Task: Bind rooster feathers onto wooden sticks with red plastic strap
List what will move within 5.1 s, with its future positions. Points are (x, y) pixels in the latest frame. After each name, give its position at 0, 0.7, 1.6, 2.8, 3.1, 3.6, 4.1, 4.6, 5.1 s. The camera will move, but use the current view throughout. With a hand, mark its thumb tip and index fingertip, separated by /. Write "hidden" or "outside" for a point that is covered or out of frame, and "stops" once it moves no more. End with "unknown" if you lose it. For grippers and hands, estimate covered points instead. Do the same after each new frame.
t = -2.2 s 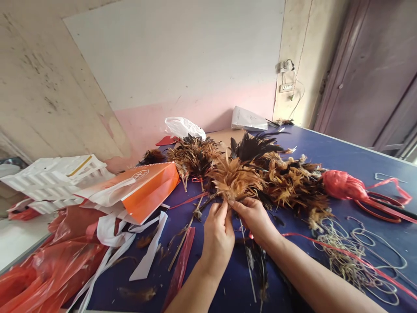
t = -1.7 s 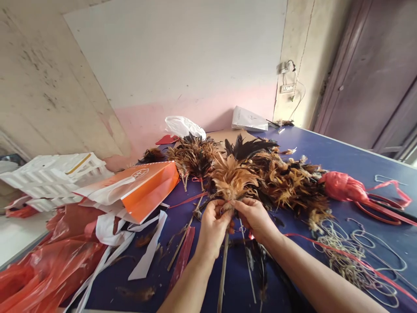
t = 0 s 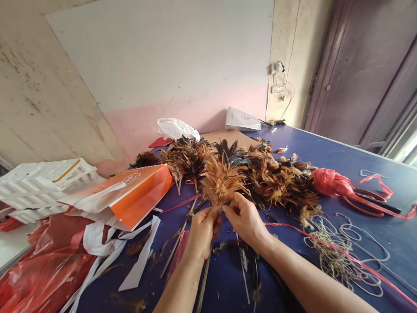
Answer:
wooden stick with bound rooster feathers: (220, 187) (206, 182) (209, 185) (214, 182) (212, 184) (214, 183) (215, 183) (213, 184) (211, 184)
red plastic strap: (279, 224) (233, 216) (287, 226) stops
small dark feather tuft: hidden hidden (224, 195) (218, 196) (215, 198) (219, 198) (220, 197) (220, 199) hidden
left hand: (222, 205)/(220, 220) (207, 200)/(211, 204) (211, 203)/(214, 207) (215, 205)/(215, 210) (212, 205)/(212, 207) (215, 204)/(216, 210) (216, 203)/(216, 210) (215, 203)/(216, 209) (214, 205)/(212, 211)
right hand: (225, 208)/(224, 208) (253, 214)/(252, 220) (230, 197)/(237, 202) (222, 194)/(223, 196) (239, 183)/(243, 186) (225, 200)/(222, 198) (226, 199)/(225, 196) (228, 195)/(226, 198) (233, 188)/(230, 191)

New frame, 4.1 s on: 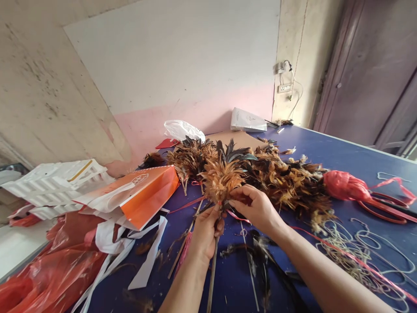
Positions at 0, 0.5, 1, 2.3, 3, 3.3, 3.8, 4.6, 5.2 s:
red plastic strap: (297, 229) (297, 229) (297, 229) (297, 229) (284, 228) (291, 226) stops
left hand: (223, 205)/(223, 212) (222, 205)/(223, 211) (221, 207)/(219, 213) (218, 203)/(219, 210) (222, 204)/(224, 211) (216, 203)/(216, 203) (220, 204)/(223, 207) (224, 204)/(228, 216) (225, 205)/(228, 214)
right hand: (234, 201)/(232, 198) (235, 197)/(233, 200) (241, 190)/(237, 193) (237, 194)/(236, 200) (224, 204)/(225, 208) (237, 194)/(239, 198) (230, 200)/(230, 205) (230, 206)/(230, 213) (227, 206)/(228, 211)

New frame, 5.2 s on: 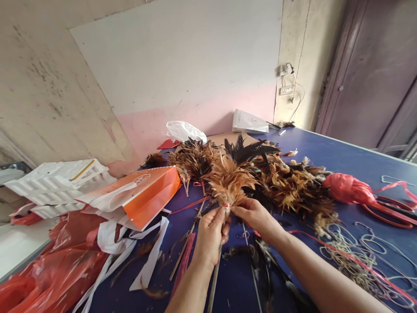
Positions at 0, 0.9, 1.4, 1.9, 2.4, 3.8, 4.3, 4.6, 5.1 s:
wooden stick with bound rooster feathers: (229, 185) (244, 184) (241, 181) (242, 180) (230, 181) (224, 180) (225, 180) (225, 180) (224, 183)
red plastic strap: (295, 231) (311, 238) (328, 239) (311, 227) (298, 228) (286, 230) stops
golden brown feather tuft: hidden hidden hidden hidden hidden hidden (282, 183) (284, 182) (253, 222)
left hand: (229, 207)/(231, 216) (232, 212)/(234, 203) (247, 205)/(246, 215) (246, 204)/(244, 213) (235, 203)/(232, 213) (229, 203)/(230, 207) stops
right hand: (230, 208)/(231, 212) (234, 202)/(239, 216) (238, 201)/(241, 214) (239, 200)/(246, 211) (233, 204)/(240, 219) (265, 187)/(266, 190) (279, 188)/(278, 190) (285, 177)/(289, 182) (253, 209)/(258, 212)

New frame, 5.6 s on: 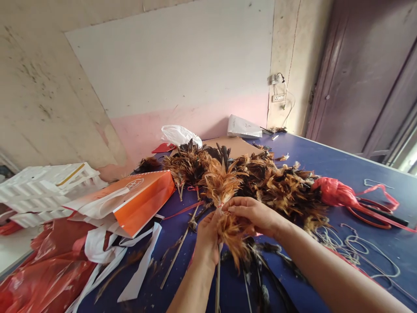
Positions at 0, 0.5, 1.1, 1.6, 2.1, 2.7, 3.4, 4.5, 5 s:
wooden stick with bound rooster feathers: (220, 187) (222, 186) (229, 189) (228, 190) (233, 188) (243, 191) (245, 192) (232, 189) (227, 191)
red plastic strap: (259, 234) (259, 234) (287, 223) (293, 235) (289, 238) (291, 238) (300, 244) (285, 230) (282, 230)
golden brown feather tuft: (232, 233) (227, 227) (231, 200) (230, 197) hidden hidden hidden hidden hidden
left hand: (224, 208)/(225, 214) (225, 209)/(226, 214) (226, 208)/(230, 218) (228, 210)/(229, 220) (227, 210)/(230, 209) (223, 220)/(229, 205) (231, 217)/(235, 206) (236, 210)/(235, 212) (232, 213)/(229, 215)
right hand: (228, 211)/(225, 213) (228, 224)/(224, 227) (228, 213)/(230, 217) (227, 211)/(233, 220) (231, 215)/(237, 230) (232, 214)/(240, 225) (235, 208)/(244, 216) (233, 213)/(237, 225) (230, 218)/(229, 224)

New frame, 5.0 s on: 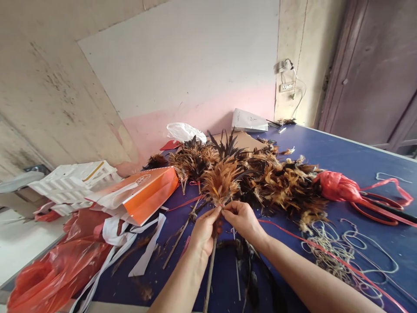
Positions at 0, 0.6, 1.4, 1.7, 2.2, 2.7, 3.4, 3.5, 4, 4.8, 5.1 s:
wooden stick with bound rooster feathers: (221, 185) (219, 181) (209, 181) (210, 181) (210, 182) (211, 183) (219, 184) (214, 184) (215, 184) (219, 185) (219, 184)
red plastic strap: (270, 223) (269, 215) (261, 227) (261, 227) (261, 227) (261, 227) (261, 227) (261, 227) (261, 227) (278, 220) (250, 233)
pale brown feather tuft: hidden hidden hidden hidden (276, 181) (267, 184) (226, 193) stops
left hand: (224, 206)/(223, 208) (224, 202)/(225, 202) (212, 202)/(217, 202) (212, 202)/(217, 202) (213, 202)/(218, 202) (214, 203)/(219, 202) (224, 207)/(223, 214) (220, 204)/(219, 209) (220, 204)/(222, 207) (223, 205)/(225, 211) (224, 205)/(225, 214)
right hand: (223, 211)/(222, 216) (224, 209)/(219, 212) (258, 190)/(257, 193) (266, 183)/(265, 182) (274, 177)/(275, 179) (263, 174)/(265, 177) (232, 190)/(232, 181) (240, 187)/(240, 185) (221, 200)/(224, 204) (223, 206)/(224, 210) (222, 204)/(227, 210)

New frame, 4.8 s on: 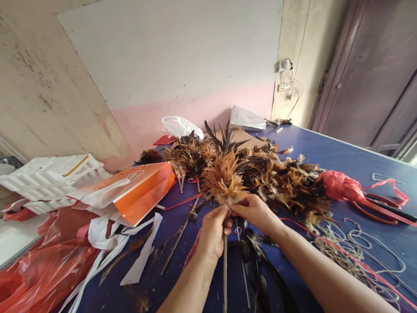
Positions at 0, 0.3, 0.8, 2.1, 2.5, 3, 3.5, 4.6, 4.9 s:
wooden stick with bound rooster feathers: (225, 183) (225, 182) (225, 181) (233, 178) (233, 176) (232, 178) (234, 178) (224, 180) (218, 178)
red plastic strap: (290, 221) (259, 234) (303, 243) (306, 242) (307, 242) (303, 242) (313, 245) (258, 251) (271, 221)
left hand: (230, 204)/(232, 211) (232, 205)/(232, 214) (230, 206)/(234, 213) (235, 208)/(236, 203) (225, 203)/(237, 212) (232, 206)/(235, 224) (225, 203)/(239, 216) (223, 201)/(225, 214) (220, 200)/(222, 211)
right hand: (230, 205)/(231, 210) (229, 204)/(233, 209) (229, 205)/(230, 213) (232, 196)/(236, 207) (235, 199)/(237, 210) (230, 200)/(233, 213) (235, 202)/(238, 217) (224, 213)/(232, 224) (249, 193)/(251, 199)

